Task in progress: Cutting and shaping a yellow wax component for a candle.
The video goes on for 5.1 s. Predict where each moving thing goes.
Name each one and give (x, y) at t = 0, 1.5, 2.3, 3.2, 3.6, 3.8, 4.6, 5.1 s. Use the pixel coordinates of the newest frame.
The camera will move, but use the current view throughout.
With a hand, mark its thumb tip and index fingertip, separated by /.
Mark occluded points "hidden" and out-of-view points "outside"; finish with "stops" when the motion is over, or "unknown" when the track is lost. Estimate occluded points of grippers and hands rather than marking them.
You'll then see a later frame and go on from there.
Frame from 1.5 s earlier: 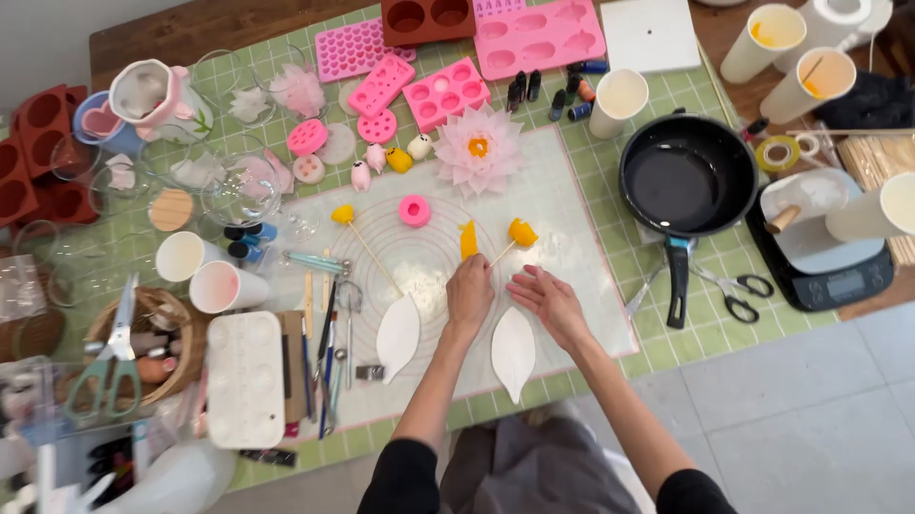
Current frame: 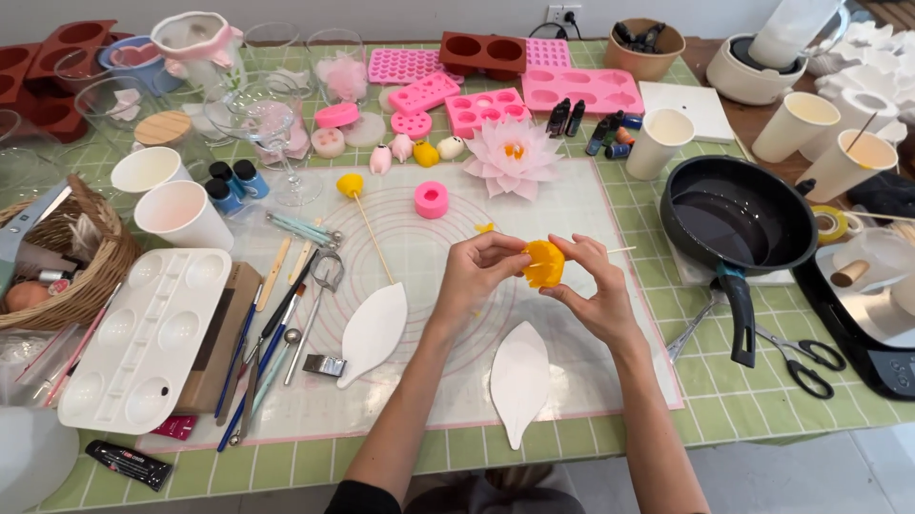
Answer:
left hand: (523, 257)/(524, 245) (523, 258)/(510, 240) (522, 256)/(513, 228) (512, 258)/(512, 229) (506, 256)/(506, 226) (506, 256)/(507, 225) (518, 261)/(503, 218) (506, 257)/(497, 219)
right hand: (541, 294)/(551, 238) (535, 298)/(546, 240) (536, 300)/(546, 240) (528, 307)/(534, 248) (527, 303)/(533, 246) (530, 299)/(538, 244) (531, 296)/(548, 249) (524, 300)/(540, 251)

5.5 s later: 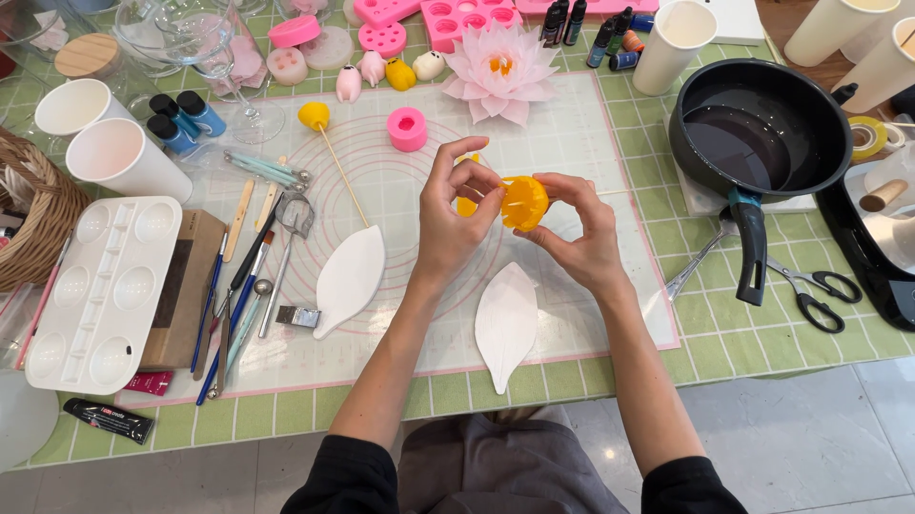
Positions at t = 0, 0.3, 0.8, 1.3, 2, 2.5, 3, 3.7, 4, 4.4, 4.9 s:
fringed yellow wax flower center on a wooden skewer: (523, 203) (521, 205) (521, 206) (521, 206) (519, 201) (534, 181) (540, 186) (594, 207) (603, 220) (589, 217) (573, 219)
left hand: (500, 191)/(487, 144) (498, 188)/(486, 142) (505, 189)/(491, 146) (503, 190)/(491, 148) (497, 185)/(484, 145) (526, 207)/(527, 170) (534, 210)/(525, 178) (558, 267)/(569, 261) (555, 260)/(566, 255) (553, 228)/(532, 187) (548, 226)/(534, 185)
right hand: (519, 233)/(539, 179) (517, 237)/(534, 181) (517, 239)/(533, 181) (517, 242)/(531, 184) (516, 239)/(527, 176) (527, 210)/(551, 165) (530, 211)/(568, 166) (563, 205)/(611, 170) (553, 203)/(612, 188) (547, 210)/(601, 180) (541, 212)/(583, 183)

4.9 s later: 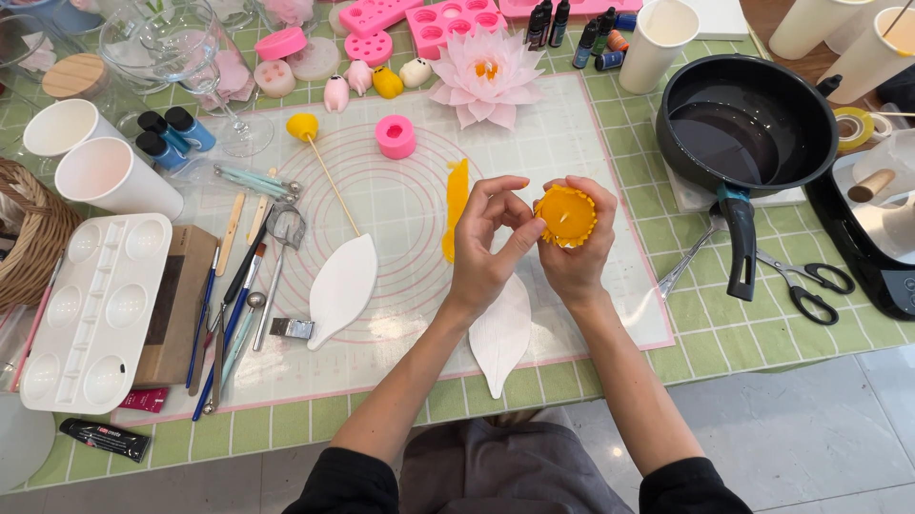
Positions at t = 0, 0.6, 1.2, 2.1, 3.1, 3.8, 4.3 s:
fringed yellow wax flower center on a wooden skewer: (565, 217) (557, 218) (545, 222) (536, 221) (657, 174) (442, 153) (451, 98)
left hand: (540, 225)/(525, 184) (525, 215)/(516, 179) (510, 211)/(507, 175) (517, 205)/(506, 174) (471, 174)/(482, 171) (488, 185)/(493, 182) (484, 172)/(488, 177)
right hand: (534, 211)/(574, 181) (526, 218)/(559, 182) (523, 228)/(543, 187) (533, 236)/(534, 191) (616, 184)/(653, 134) (505, 173)/(501, 142) (559, 185)/(556, 153)

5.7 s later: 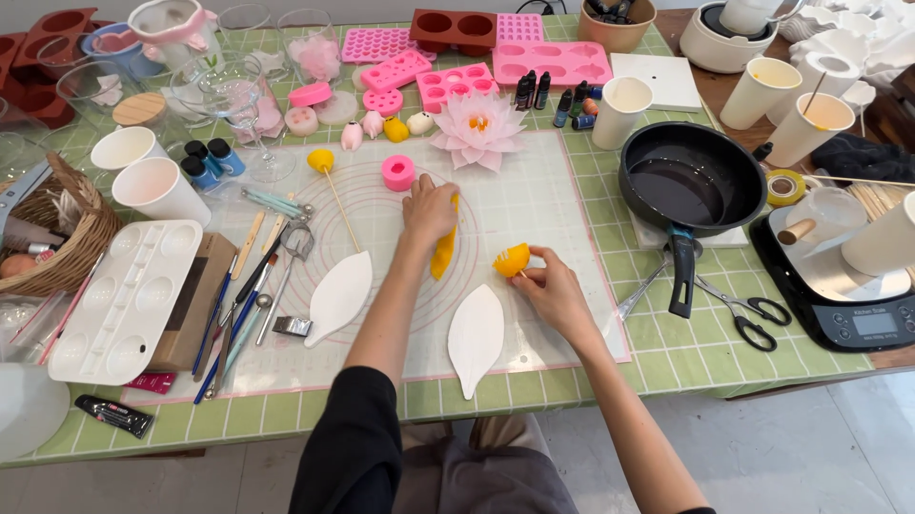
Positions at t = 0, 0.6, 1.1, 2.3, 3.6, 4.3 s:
flat yellow wax strip: (446, 243) (443, 231) (471, 229) (469, 242) (477, 229) (446, 267)
black-handled scissors: (738, 311) (738, 311) (738, 311) (738, 311) (572, 287) (509, 286)
left hand: (452, 208)/(454, 188) (452, 193)/(447, 184) (460, 155)/(463, 151) (478, 240)/(489, 239) (499, 205)/(503, 221) (475, 247)/(483, 259)
right hand: (517, 279)/(529, 248) (542, 263)/(545, 227) (480, 227)/(468, 221) (749, 318)/(752, 307) (579, 292)/(567, 322) (504, 296)/(524, 324)

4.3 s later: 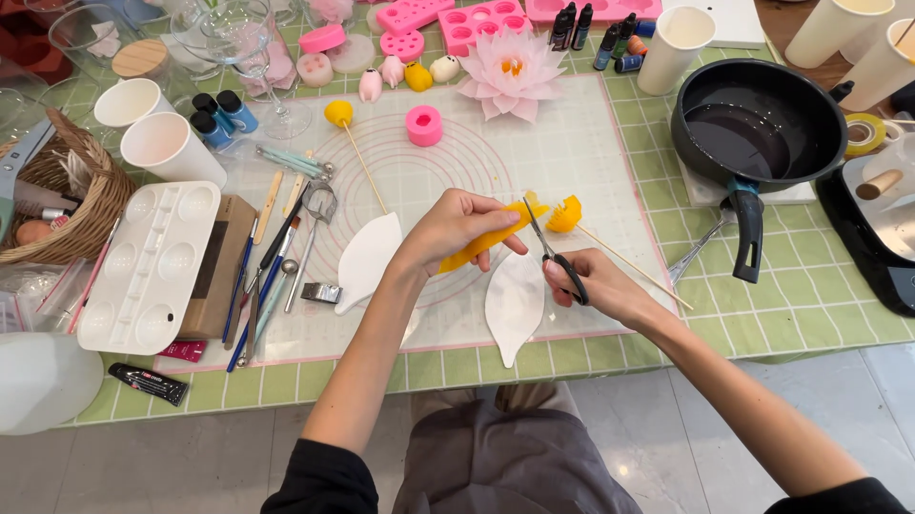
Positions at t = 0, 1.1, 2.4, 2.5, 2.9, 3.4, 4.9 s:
flat yellow wax strip: (490, 237) (511, 208) (481, 168) (480, 170) (482, 172) (484, 173) (459, 167)
black-handled scissors: (549, 254) (568, 270) (567, 160) (567, 166) (578, 160) (586, 162) (590, 162)
small yellow wax scrap: hidden (544, 230) (508, 173) (508, 179) (510, 180) (512, 180) (487, 170)
left hand: (516, 213)/(523, 226) (536, 235)/(531, 223) (507, 178)/(493, 134) (504, 179)/(492, 138) (508, 181)/(488, 140) (510, 183)/(489, 141) (490, 177)/(464, 134)
right hand: (545, 265)/(565, 294) (559, 294)/(607, 300) (521, 176)/(542, 182) (518, 181)/(541, 188) (524, 178)/(551, 184) (530, 179)/(557, 184) (536, 180)/(557, 182)

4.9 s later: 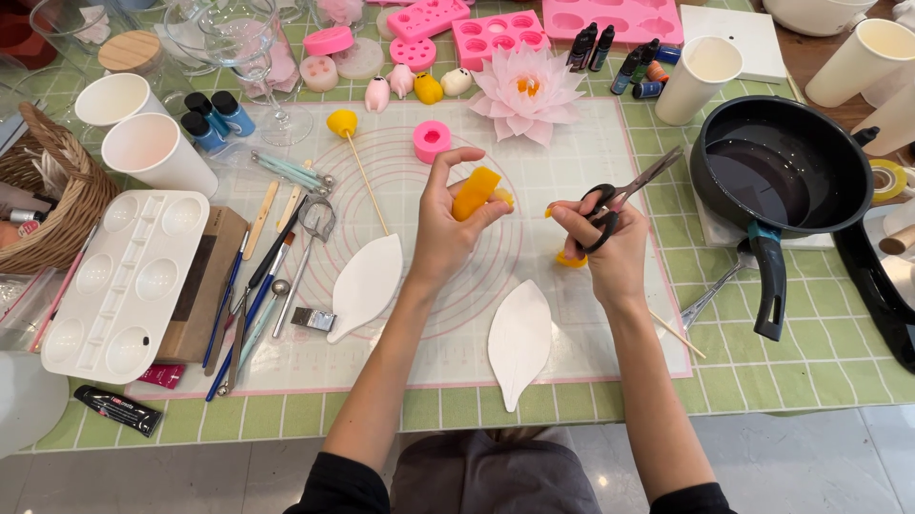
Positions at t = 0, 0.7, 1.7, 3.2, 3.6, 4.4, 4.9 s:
flat yellow wax strip: (475, 193) (499, 211) (538, 210) (504, 230) (507, 235) (517, 235) (519, 236)
black-handled scissors: (619, 198) (595, 206) outside (567, 263) (563, 273) stops
small yellow wax scrap: (505, 197) (530, 218) hidden hidden hidden hidden hidden
left hand: (508, 206)/(483, 157) (530, 228)/(511, 177) (549, 190)/(545, 170) (527, 213)/(530, 215) (528, 216)/(531, 217) (536, 228)/(534, 229) (533, 229)/(533, 231)
right hand: (557, 212)/(580, 216) (540, 225)/(562, 229) outside (565, 283)/(549, 292) (559, 299)/(555, 296) (539, 300)/(563, 298) (535, 299)/(564, 301)

